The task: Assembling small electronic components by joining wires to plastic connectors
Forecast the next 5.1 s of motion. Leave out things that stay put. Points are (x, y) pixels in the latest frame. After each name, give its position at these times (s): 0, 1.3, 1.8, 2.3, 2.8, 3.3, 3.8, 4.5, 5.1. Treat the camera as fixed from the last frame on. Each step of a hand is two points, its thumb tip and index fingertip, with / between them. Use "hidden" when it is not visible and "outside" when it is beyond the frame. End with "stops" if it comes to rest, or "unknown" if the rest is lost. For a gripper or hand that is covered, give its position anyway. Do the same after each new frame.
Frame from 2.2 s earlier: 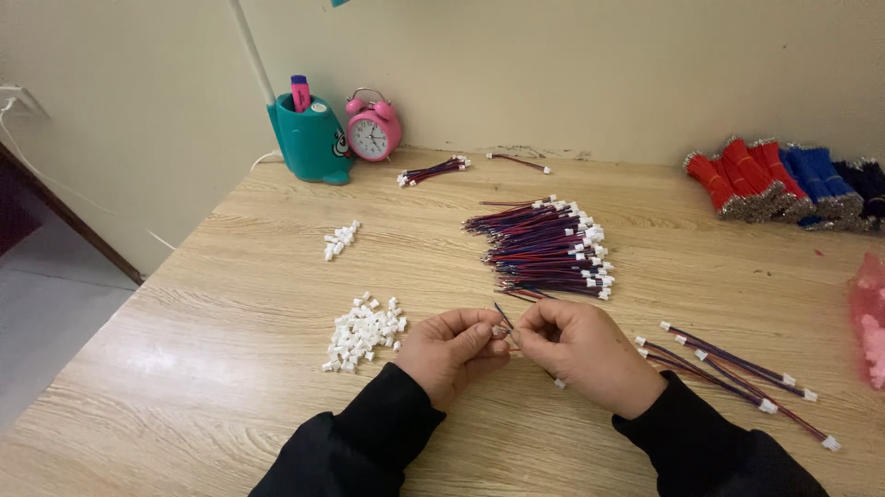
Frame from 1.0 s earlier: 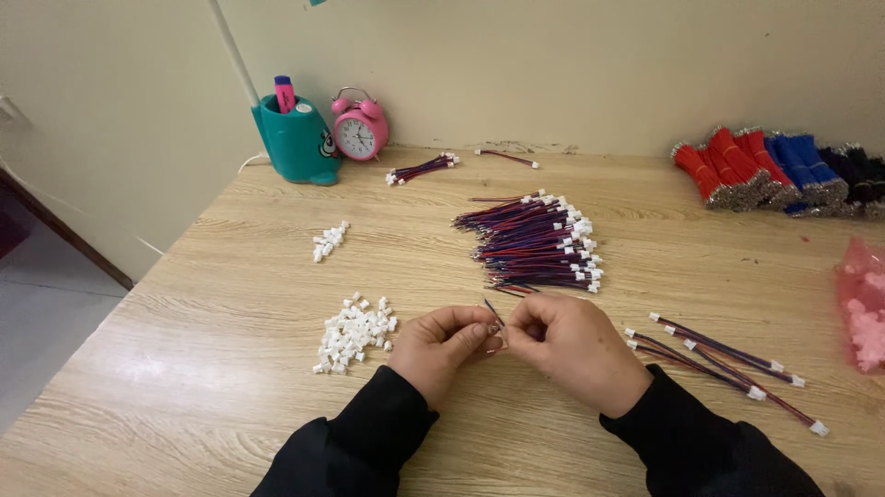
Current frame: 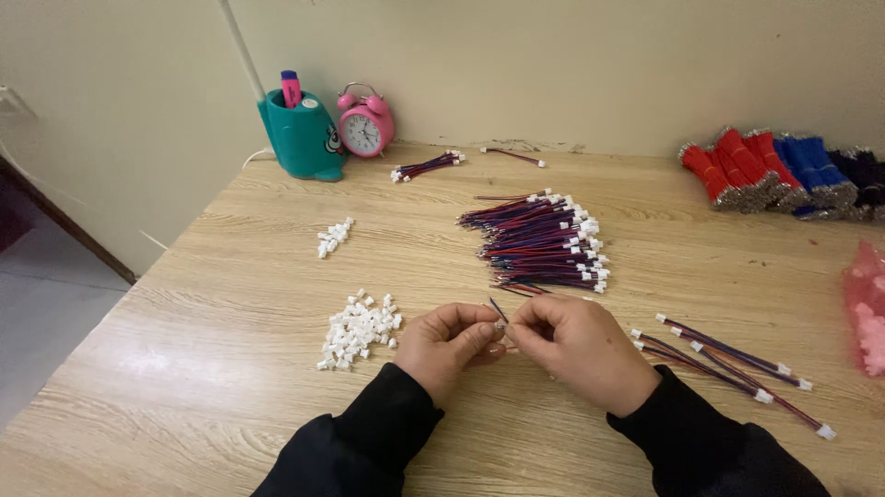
red, blue and black wire set with white connectors: (521, 341) (520, 340) (526, 342) (521, 341) (519, 330) (525, 328) (512, 320) (505, 316) (507, 314)
left hand: (493, 328)/(493, 320) (494, 326)/(497, 317) (484, 319)/(489, 310) (481, 315)/(483, 305) (484, 318)/(487, 308) (489, 323)/(491, 314) (476, 313)/(480, 306) (475, 311)/(477, 305) (479, 317)/(482, 306)
right hand: (514, 330)/(521, 344) (508, 337)/(513, 341) (518, 332)/(518, 341) (526, 320)/(513, 323) (508, 321)/(507, 325) (506, 320)/(505, 326) (497, 323)/(492, 311) (498, 327)/(493, 332) (504, 314)/(511, 324)

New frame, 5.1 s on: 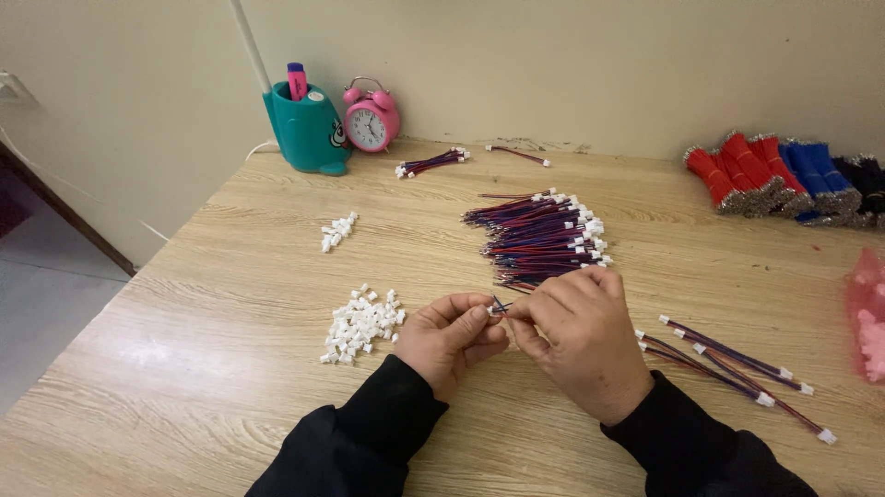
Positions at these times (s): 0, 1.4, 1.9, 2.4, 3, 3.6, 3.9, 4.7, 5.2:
red, blue and black wire set with white connectors: (514, 311) (525, 330) (565, 389) stops
red, blue and black wire set with one white connector: hidden hidden (529, 345) (519, 333) (508, 319) (523, 311) (527, 306) (520, 310) (517, 311)
left hand: (484, 313)/(487, 303) (485, 314)/(487, 304) (500, 358)/(504, 347) (508, 326)/(506, 326) (496, 318)/(505, 313) (486, 318)/(490, 322) (482, 318)/(487, 319) (480, 300)/(498, 305) (495, 312)/(499, 299)
right hand: (511, 310)/(518, 320) (513, 315)/(513, 314) (541, 357)/(561, 357) (530, 322)/(530, 328) (534, 321)/(518, 308) (557, 309)/(544, 297) (565, 295)/(553, 282) (525, 315)/(532, 331) (527, 313)/(522, 323)

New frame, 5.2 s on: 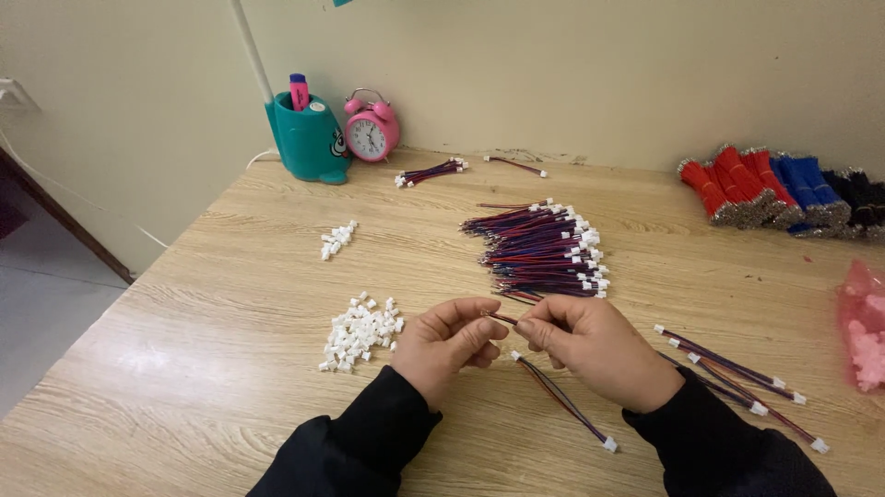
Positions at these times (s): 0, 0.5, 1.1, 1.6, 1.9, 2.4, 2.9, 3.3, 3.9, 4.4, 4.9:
red, blue and black wire set with one white connector: (514, 322) (512, 321) (511, 320) (512, 320) (512, 321) (510, 324) (510, 321) (507, 335) (509, 343) (511, 343) (507, 352)
left hand: (492, 322)/(496, 309) (493, 324)/(490, 317) (488, 318)/(488, 314) (477, 311)/(477, 317) (482, 314)/(480, 323) (482, 316)/(480, 318) (484, 321)/(481, 313) (486, 326)/(488, 326) (491, 333)/(492, 329) (489, 334)/(488, 337) (493, 341)/(488, 345)
right hand: (524, 324)/(519, 333) (518, 325)/(523, 336) (515, 324)/(524, 340) (519, 323)/(528, 338) (520, 324)/(529, 339) (521, 326)/(532, 343) (521, 326)/(528, 340) (516, 337)/(521, 354) (524, 349)/(526, 354) (524, 345)/(532, 354) (520, 354)/(528, 362)

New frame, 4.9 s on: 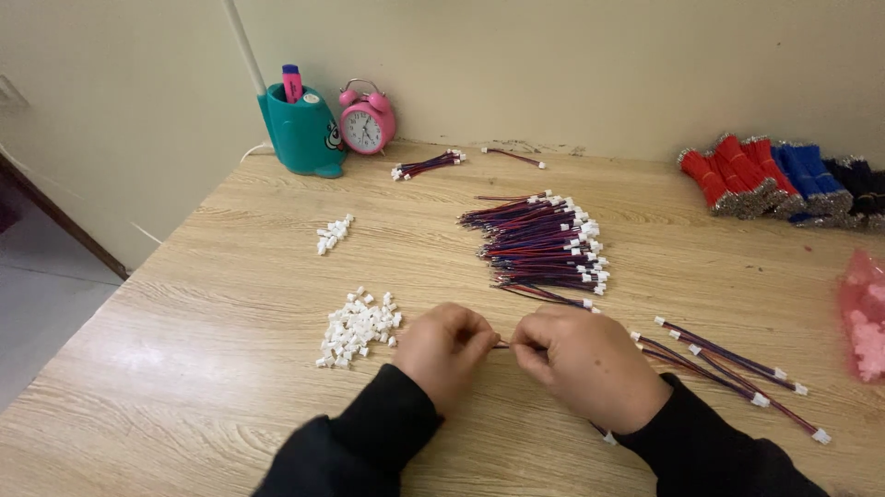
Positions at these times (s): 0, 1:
red, blue and black wire set with one white connector: (507, 345) (509, 323)
right hand: (521, 347)/(528, 355) (511, 328)/(518, 339)

